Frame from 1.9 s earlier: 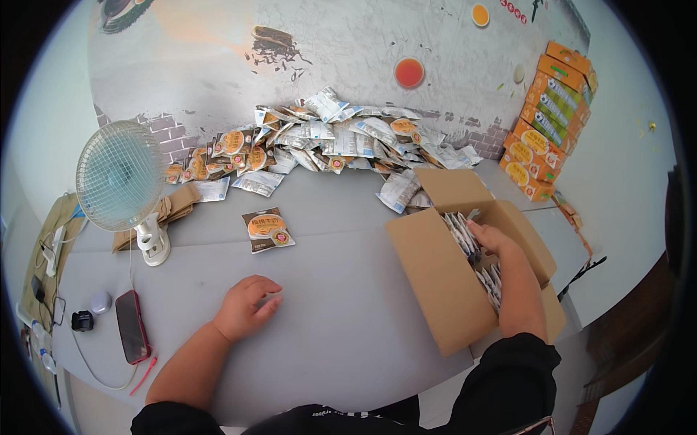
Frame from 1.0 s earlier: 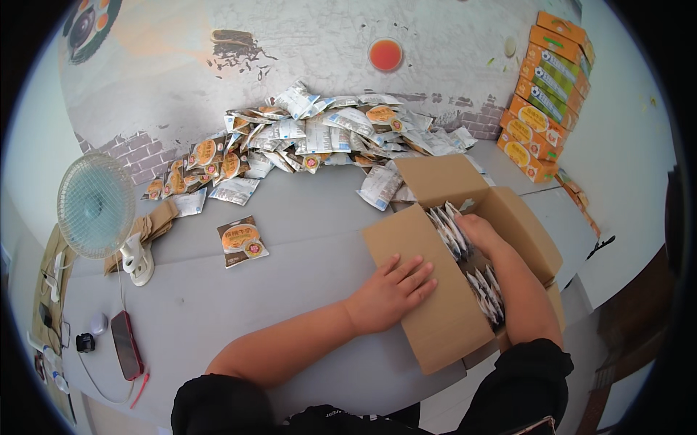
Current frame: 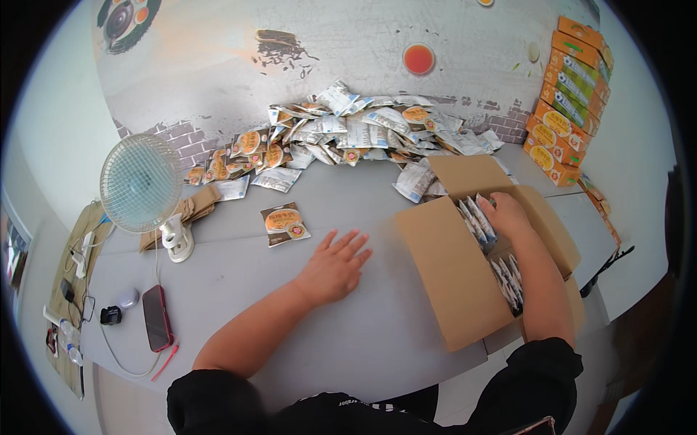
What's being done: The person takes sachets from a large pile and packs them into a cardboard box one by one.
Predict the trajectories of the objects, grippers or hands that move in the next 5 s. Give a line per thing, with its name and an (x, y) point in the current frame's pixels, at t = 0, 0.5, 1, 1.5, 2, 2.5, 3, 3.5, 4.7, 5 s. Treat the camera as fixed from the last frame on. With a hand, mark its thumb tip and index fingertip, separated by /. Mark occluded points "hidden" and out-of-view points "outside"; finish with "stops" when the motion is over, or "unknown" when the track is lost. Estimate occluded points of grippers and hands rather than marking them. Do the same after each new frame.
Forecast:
brown and orange sachet with white back: (284, 224) (283, 221) (287, 251) (276, 274) (274, 288) (290, 300) (269, 279) (256, 284) (245, 291) (262, 304)
left hand: (355, 276)/(368, 249) (287, 234)/(278, 219) (289, 284)/(283, 256) (265, 266)/(274, 266) (275, 284)/(270, 285) (298, 303)/(287, 297) (263, 279)/(266, 277) (230, 252)/(247, 260) (239, 250)/(236, 266) (253, 273)/(252, 288)
right hand: (482, 198)/(493, 198) (334, 222)/(347, 209) (292, 232)/(291, 236) (273, 253)/(281, 246) (277, 250)/(275, 261) (292, 237)/(299, 265) (287, 239)/(277, 259) (251, 296)/(254, 287) (252, 274)/(267, 276) (259, 264)/(273, 277)

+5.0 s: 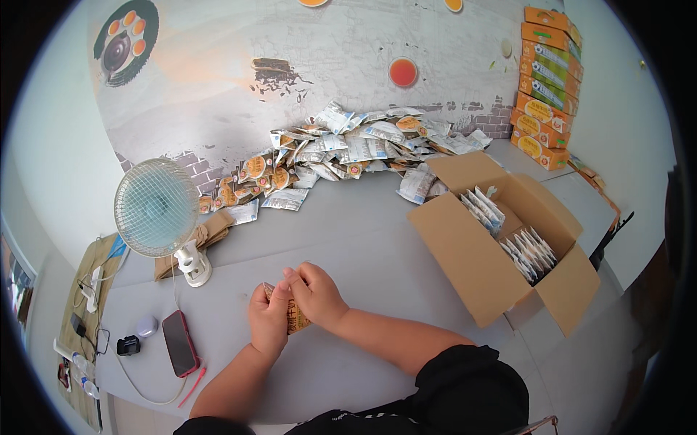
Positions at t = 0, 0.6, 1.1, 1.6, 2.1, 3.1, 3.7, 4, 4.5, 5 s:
brown and orange sachet with white back: (293, 311) (304, 313) (276, 289) (295, 298) (289, 301) (284, 288) (289, 294) (284, 293) (280, 295) (280, 301)
left hand: (280, 282)/(280, 298) (319, 314)/(292, 321) (241, 270)/(251, 279) (278, 286)/(272, 302) (262, 276)/(262, 292) (256, 270)/(278, 277) (274, 279)/(281, 282) (261, 276)/(276, 279) (258, 270)/(271, 276) (250, 265)/(274, 278)
right hand: (285, 273)/(300, 286) (294, 256)/(311, 289) (302, 263)/(290, 283) (306, 276)/(291, 281) (305, 267)/(283, 277) (275, 291)/(298, 285) (291, 269)/(284, 285) (286, 275)/(283, 283) (273, 296)/(281, 303) (272, 303)/(282, 308)

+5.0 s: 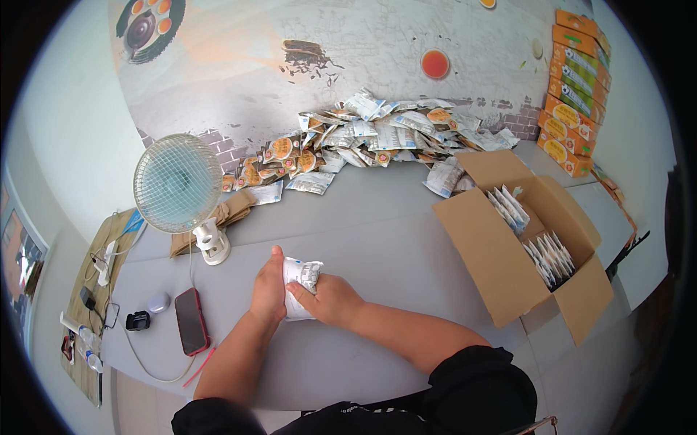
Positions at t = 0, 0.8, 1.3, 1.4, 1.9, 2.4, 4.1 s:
brown and orange sachet with white back: (300, 285) (300, 277) (317, 292) (313, 285) (306, 280) (312, 268) (534, 179)
left hand: (272, 246)/(295, 261) (282, 248)/(284, 259) (295, 261)/(303, 267) (286, 255)/(296, 262) (278, 249)/(286, 260) (298, 258)/(302, 254) (314, 281)/(308, 283)
right hand: (292, 286)/(301, 292) (304, 260)/(322, 263) (313, 249)/(312, 270) (320, 244)/(314, 262) (299, 279)/(297, 277) (313, 259)/(309, 257) (531, 180)/(541, 179)

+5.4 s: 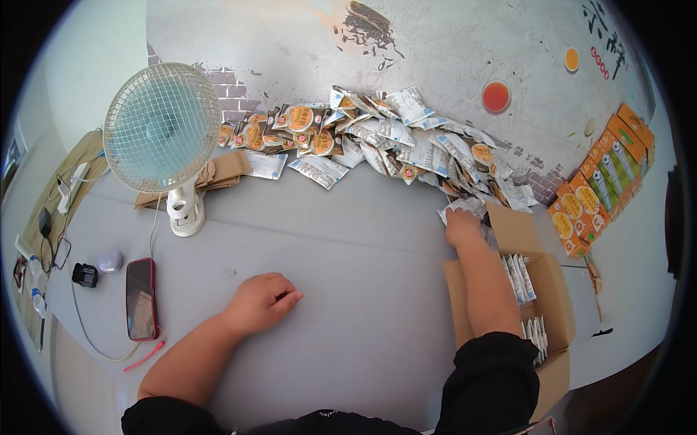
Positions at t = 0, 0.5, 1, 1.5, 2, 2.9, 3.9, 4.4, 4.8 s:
brown and orange sachet with white back: (457, 212) (422, 208) (297, 300) (300, 319) (294, 278) (289, 306) (281, 309) stops
left hand: (298, 297)/(290, 298) (300, 286)/(293, 286) (298, 279)/(302, 276) (312, 304)/(305, 300) (282, 262)/(292, 262) (272, 259)/(288, 278) (274, 253)/(285, 269) (273, 253)/(288, 269) (264, 264)/(263, 250)
right hand: (451, 225)/(452, 215) (423, 203)/(430, 201) (316, 277)/(309, 268) (309, 274)/(316, 287) (322, 254)/(319, 268) (296, 288)/(291, 296) (273, 313)/(279, 311) (277, 319)/(275, 308) (274, 322)/(277, 314)

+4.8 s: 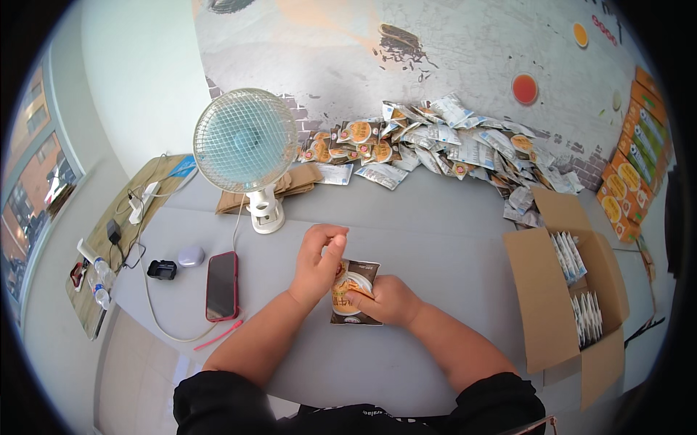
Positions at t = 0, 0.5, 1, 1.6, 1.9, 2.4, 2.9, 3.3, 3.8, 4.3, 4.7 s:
brown and orange sachet with white back: (354, 291) (352, 288) (370, 299) (373, 303) (369, 290) (379, 284) (381, 294) (375, 304) (369, 270) (364, 274) (370, 272)
left hand: (344, 239)/(341, 233) (357, 244)/(333, 262) (359, 255)/(359, 276) (362, 259)/(359, 279) (348, 244)/(354, 259) (365, 261)/(359, 281) (363, 271)/(356, 287) (359, 283)/(349, 296) (346, 238)/(354, 248) (340, 238)/(353, 253) (356, 244)/(368, 257)
right hand: (350, 298)/(351, 294) (366, 263)/(370, 267) (375, 260)/(389, 277) (373, 254)/(375, 281) (400, 239)/(382, 260) (403, 252)/(382, 256) (378, 257)/(384, 276) (361, 262)/(349, 289) (374, 257)/(390, 245) (352, 282)/(354, 275) (368, 268)/(364, 270)

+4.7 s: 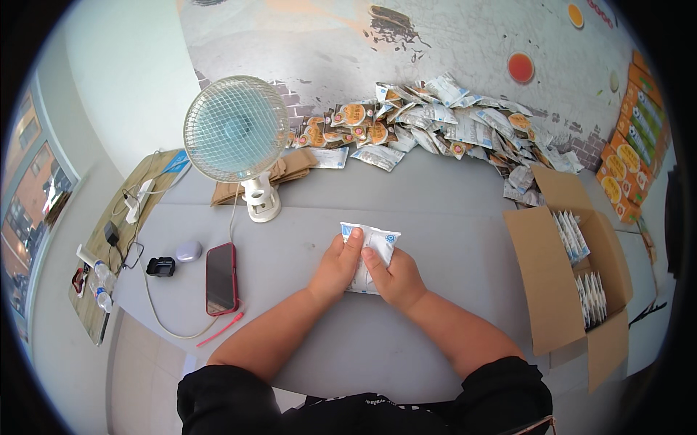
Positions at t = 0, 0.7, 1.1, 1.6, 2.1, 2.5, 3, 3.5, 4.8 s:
brown and orange sachet with white back: (369, 256) (367, 259) (364, 292) (366, 263) (374, 286) (368, 266) (371, 271) (366, 273) (371, 244)
left hand: (354, 228)/(367, 241) (342, 220)/(366, 239) (385, 266)/(367, 252) (360, 224)/(352, 245) (368, 243)/(369, 261) (338, 224)/(346, 246) (345, 231)/(354, 254) (342, 230)/(355, 250) (345, 224)/(355, 237)
right hand: (368, 252)/(363, 254) (366, 253)/(363, 257) (359, 277)/(361, 278) (380, 238)/(386, 243) (381, 243)/(381, 265) (396, 231)/(388, 246) (395, 231)/(374, 247) (387, 235)/(375, 257) (374, 237)/(370, 237)

